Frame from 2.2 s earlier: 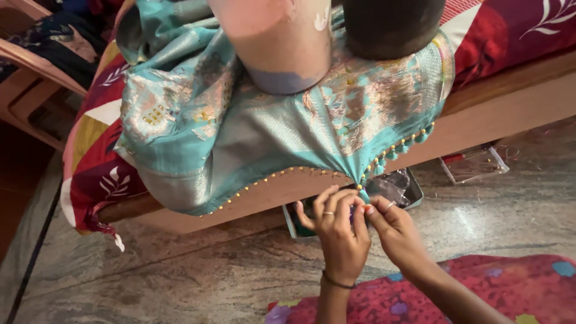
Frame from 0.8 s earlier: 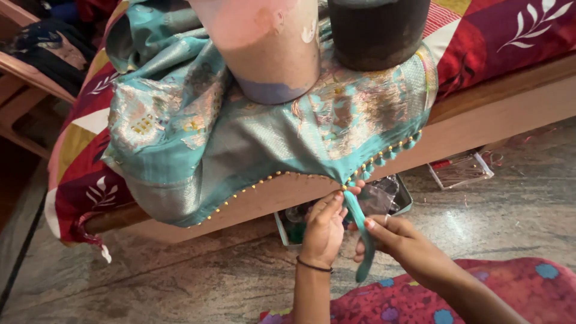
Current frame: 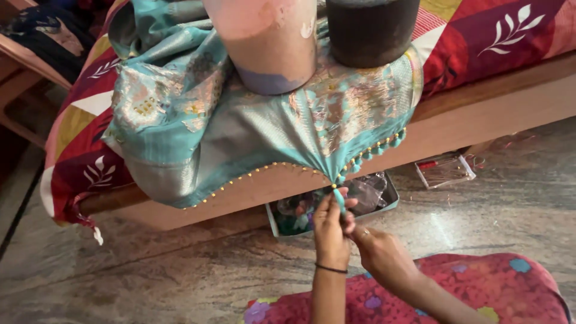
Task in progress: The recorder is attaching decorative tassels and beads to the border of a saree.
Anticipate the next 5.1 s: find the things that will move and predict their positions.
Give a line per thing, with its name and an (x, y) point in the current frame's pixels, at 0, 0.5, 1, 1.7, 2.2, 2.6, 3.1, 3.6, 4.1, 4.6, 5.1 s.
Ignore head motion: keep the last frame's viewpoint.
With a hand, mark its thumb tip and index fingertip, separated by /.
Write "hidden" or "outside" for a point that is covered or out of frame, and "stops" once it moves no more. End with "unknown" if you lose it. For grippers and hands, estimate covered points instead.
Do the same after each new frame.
turquoise brocade saree: (255, 124) (266, 125) (260, 115) (262, 122) (267, 125) (266, 124) (263, 119) (264, 116) (261, 120) (265, 122) (263, 127)
turquoise silk thread bundle: (341, 207) (336, 204) (344, 191) (345, 198) (344, 211) (341, 213) (338, 198) (342, 211) (339, 190) (343, 202) (341, 226)
small dark comb: hidden hidden hidden hidden (345, 192) (340, 193) (379, 198) (379, 197) hidden hidden hidden
left hand: (335, 197)/(346, 192) (336, 201)/(344, 198) (340, 182)/(349, 178) (334, 184)/(345, 182) (333, 186)/(344, 189) (332, 185)/(342, 189) (333, 185)/(337, 182) (332, 185)/(341, 182) (339, 191)/(343, 192) (321, 200)/(325, 190) (337, 194)/(346, 193)
right hand: (360, 239)/(352, 231) (339, 191)/(333, 198) (345, 192)/(336, 193) outside/(407, 323) (368, 197)/(361, 182) (359, 200)/(358, 185) (349, 178)/(356, 195) (346, 193)/(365, 207) (397, 278)/(392, 278) (339, 197)/(330, 196) (341, 205)/(329, 204)

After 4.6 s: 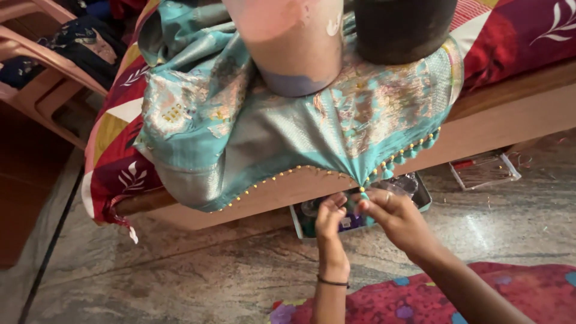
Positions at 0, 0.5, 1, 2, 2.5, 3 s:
turquoise silk thread bundle: (367, 212) (366, 239) (361, 216) (360, 229) (358, 220) (358, 222)
left hand: (344, 210)/(348, 200) (362, 204)/(371, 203) (364, 205)/(367, 204) (359, 203)/(363, 204) stops
right hand: (363, 206)/(353, 205) (365, 215)/(352, 213) (337, 136)/(332, 132) (332, 127)/(326, 130) (344, 126)/(336, 128) (349, 163)/(343, 165)

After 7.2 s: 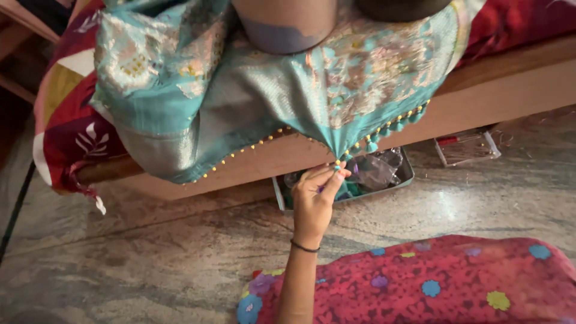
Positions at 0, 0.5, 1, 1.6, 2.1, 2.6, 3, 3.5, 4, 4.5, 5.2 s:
turquoise brocade saree: (268, 90) (257, 92) (250, 90) (247, 92) (239, 90) (242, 92) (235, 94) stops
turquoise silk thread bundle: (341, 184) (333, 192) (327, 196) (323, 194) (320, 189) (317, 197) (317, 197) (314, 199) (316, 195) (330, 201) (325, 193)
left hand: (341, 173)/(346, 173) (333, 176)/(340, 177) (328, 180)/(332, 184) (320, 182)/(320, 179) (320, 182)/(319, 180) (319, 187)/(321, 184) (318, 189)/(321, 187) (313, 192)/(314, 188) (326, 179)/(318, 175) (326, 183)/(324, 185) (311, 180)/(309, 171)

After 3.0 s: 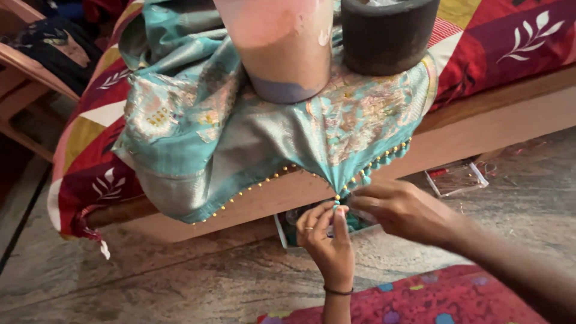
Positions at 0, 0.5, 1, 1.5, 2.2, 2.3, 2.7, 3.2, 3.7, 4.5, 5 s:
turquoise brocade saree: (267, 131) (265, 133) (269, 130) (271, 131) (268, 131) (268, 130) (268, 131) (274, 131) (274, 127) (278, 126) (278, 130)
turquoise silk thread bundle: (340, 220) (336, 223) (340, 218) (352, 223) (350, 215) (351, 218) (348, 224) (346, 222) (344, 211) (354, 219) (361, 224)
left hand: (341, 212)/(344, 211) (335, 216)/(336, 212) (349, 202)/(341, 200) (348, 207)/(346, 209) (336, 203)/(334, 196) (336, 201)/(334, 197) (343, 205)/(341, 203) (339, 203)/(338, 203) (334, 196)/(332, 200) (339, 193)/(336, 190) (342, 197)/(341, 199)
right hand: (362, 213)/(350, 205) (345, 210)/(339, 202) (359, 210)/(346, 201) (356, 198)/(351, 199) (352, 200)/(348, 199) (356, 200)/(349, 200) (351, 203)/(349, 200) (348, 208)/(345, 197) (356, 206)/(356, 205) (350, 191)/(349, 182) (353, 205)/(354, 201)

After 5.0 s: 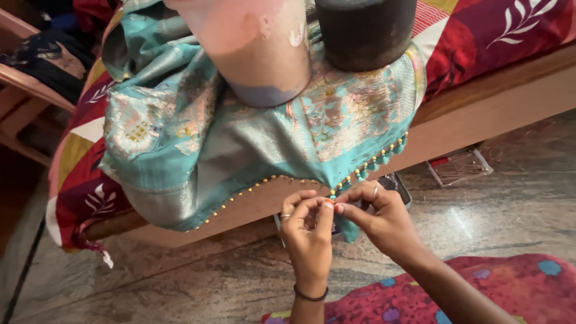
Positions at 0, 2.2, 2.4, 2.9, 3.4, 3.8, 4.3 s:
turquoise silk thread bundle: (347, 229) (331, 216) (333, 215) (336, 224) (339, 195) (338, 220) (338, 236)
large black-handled scissors: hidden hidden (442, 267) (418, 267) (439, 269) (437, 240) (418, 219)
left hand: (325, 202)/(325, 204) (315, 208)/(318, 204) (315, 210)/(319, 208) (320, 213)/(322, 214) (326, 188)/(322, 179) (337, 204)/(346, 204) (338, 215)/(348, 213)

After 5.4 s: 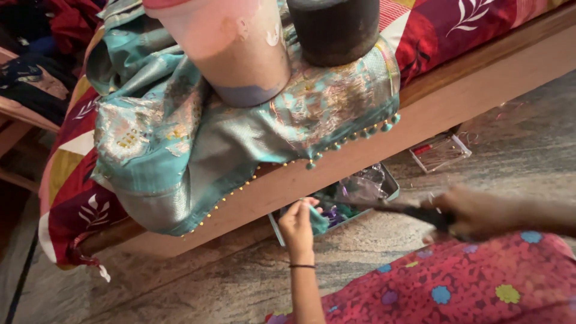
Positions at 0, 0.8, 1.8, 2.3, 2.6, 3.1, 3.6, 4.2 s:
turquoise brocade saree: (236, 133) (236, 133) (236, 133) (236, 133) (247, 124) (253, 130) (259, 136) (262, 128)
turquoise silk thread bundle: (317, 219) (351, 225) (348, 217) (442, 261) stops
left hand: (306, 201)/(315, 199) (332, 198)/(343, 195) (332, 192)/(340, 190) (302, 188)/(300, 197) (314, 164)/(312, 161) (292, 169)/(311, 155) (308, 171)/(308, 166) (318, 155)/(321, 153)
right hand: (430, 243)/(442, 226) (373, 242)/(372, 233) (353, 241)/(353, 237) (484, 279)/(488, 279) (482, 269)/(487, 261) (463, 225)/(462, 215) (402, 116)/(395, 120) (417, 99)/(420, 108)

